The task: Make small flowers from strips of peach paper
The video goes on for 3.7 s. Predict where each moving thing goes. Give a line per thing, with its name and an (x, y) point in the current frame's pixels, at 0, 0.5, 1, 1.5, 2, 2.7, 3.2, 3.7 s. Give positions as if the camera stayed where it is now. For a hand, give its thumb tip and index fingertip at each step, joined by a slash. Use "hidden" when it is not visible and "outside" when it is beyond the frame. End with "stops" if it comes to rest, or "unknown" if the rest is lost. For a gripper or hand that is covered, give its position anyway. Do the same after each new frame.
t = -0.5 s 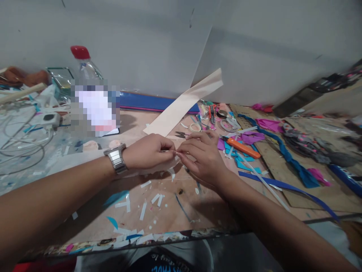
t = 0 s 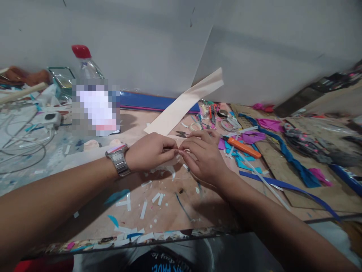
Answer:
left hand: (178, 151)/(173, 158) (182, 152)/(174, 156) (177, 153)/(174, 157) (175, 154)/(171, 159) (175, 155)/(166, 162) (175, 159)/(168, 167) (165, 151)/(163, 160) (164, 159)/(169, 164)
right hand: (181, 149)/(181, 152) (183, 150)/(182, 152) (184, 153)/(184, 155) (184, 153)/(183, 155) (182, 153)/(183, 156) (179, 156)/(178, 159) (183, 153)/(181, 155) (180, 154)/(178, 157)

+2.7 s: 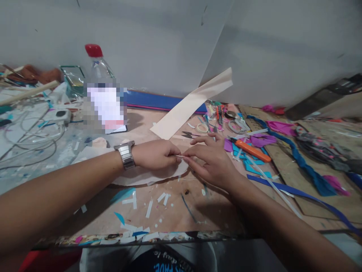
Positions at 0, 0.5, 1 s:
left hand: (183, 160)/(175, 167) (172, 151)/(170, 160) (171, 159)/(176, 164)

